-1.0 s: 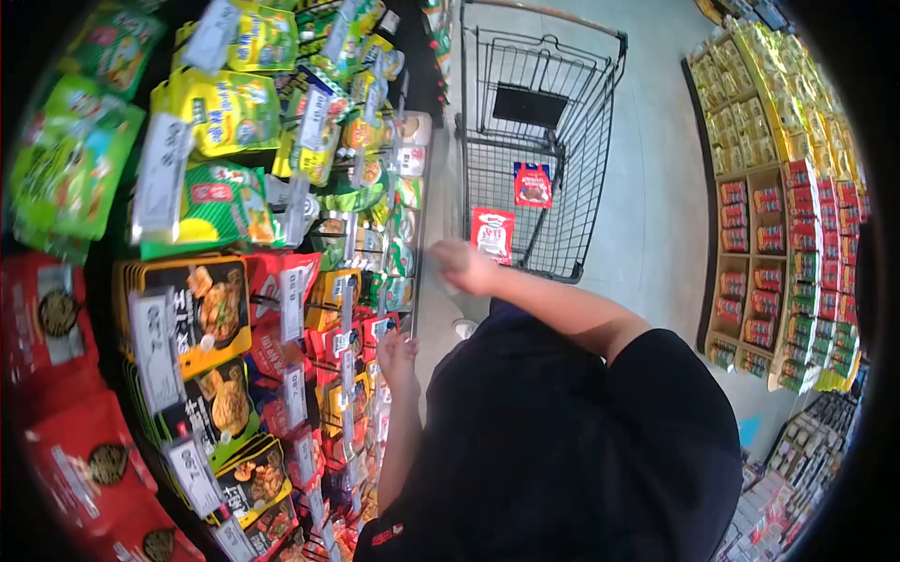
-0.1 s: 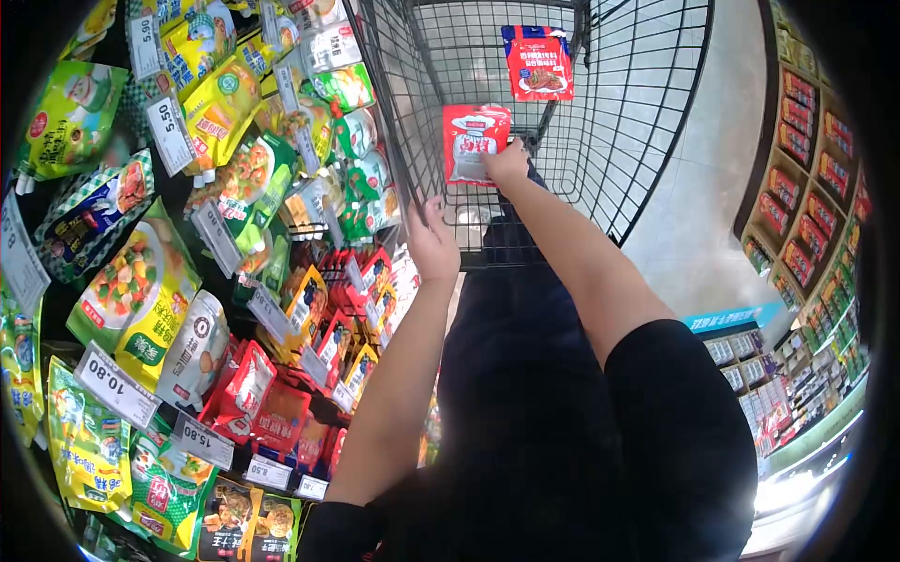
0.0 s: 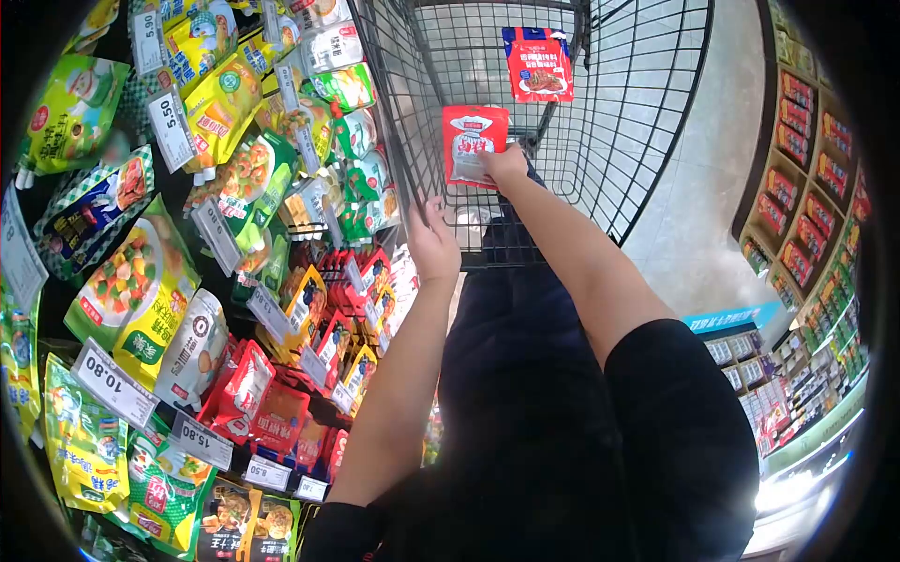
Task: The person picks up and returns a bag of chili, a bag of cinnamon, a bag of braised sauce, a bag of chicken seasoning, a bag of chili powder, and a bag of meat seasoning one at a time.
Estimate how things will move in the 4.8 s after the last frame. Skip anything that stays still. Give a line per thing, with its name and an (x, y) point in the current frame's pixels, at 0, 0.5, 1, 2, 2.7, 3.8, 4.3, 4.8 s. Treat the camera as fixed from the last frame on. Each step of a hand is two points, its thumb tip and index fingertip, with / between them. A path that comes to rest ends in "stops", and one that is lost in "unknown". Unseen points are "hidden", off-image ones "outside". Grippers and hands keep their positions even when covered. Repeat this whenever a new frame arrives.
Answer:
red and white braising spice bag: (474, 145) (514, 159) (393, 521) (346, 547) (348, 440) (263, 411) (250, 385) (250, 385)
left hand: (431, 206)/(416, 188) (423, 217)/(398, 199) (347, 515)/(360, 496) (362, 550)/(392, 556) (362, 439)/(345, 423) (295, 418)/(276, 410) (331, 408)/(323, 396) (433, 269)/(402, 249)
right hand: (482, 155)/(505, 151) (531, 175)/(527, 158) (442, 508)/(411, 493) (426, 542)/(410, 512) (363, 462)/(322, 480) (301, 448)/(262, 464) (330, 414)/(287, 413) (530, 196)/(531, 177)

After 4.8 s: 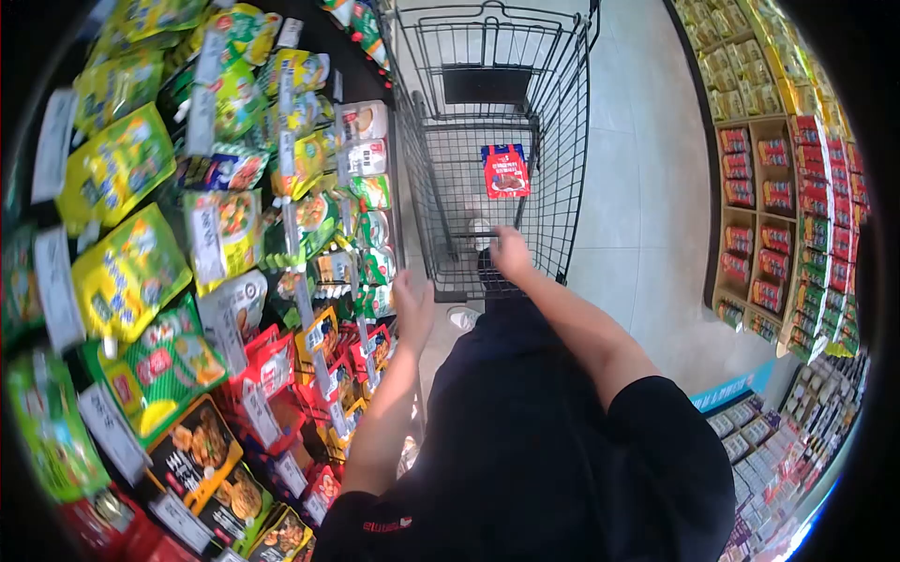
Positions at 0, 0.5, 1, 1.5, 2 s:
red seasoning bag with meat dish picture: (506, 174) (506, 174) (506, 160) (504, 163) (487, 175)
left hand: (428, 284)/(408, 272) (421, 188)/(409, 177) (419, 181)/(410, 174) (418, 186)/(409, 176) (423, 201)/(412, 185)
right hand: (494, 243)/(494, 231) (508, 179)/(526, 169) (500, 174)/(531, 163) (496, 167)/(510, 164) (498, 178)/(492, 173)

